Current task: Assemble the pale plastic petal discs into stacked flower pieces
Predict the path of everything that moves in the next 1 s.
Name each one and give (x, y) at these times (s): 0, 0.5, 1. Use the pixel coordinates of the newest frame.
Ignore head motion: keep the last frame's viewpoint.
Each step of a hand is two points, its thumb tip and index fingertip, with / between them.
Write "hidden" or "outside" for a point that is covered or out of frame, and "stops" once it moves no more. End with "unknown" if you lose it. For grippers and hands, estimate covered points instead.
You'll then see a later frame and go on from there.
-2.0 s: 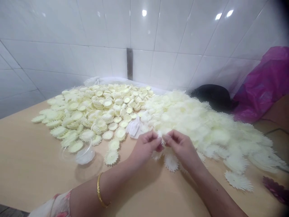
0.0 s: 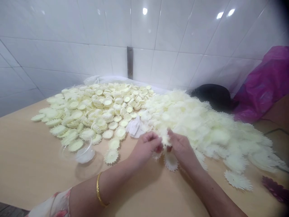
left hand: (164, 140)/(160, 145) (160, 137)/(156, 140) (160, 138)/(157, 141)
right hand: (167, 129)/(170, 147) (169, 133)/(170, 137) (174, 130)/(176, 138)

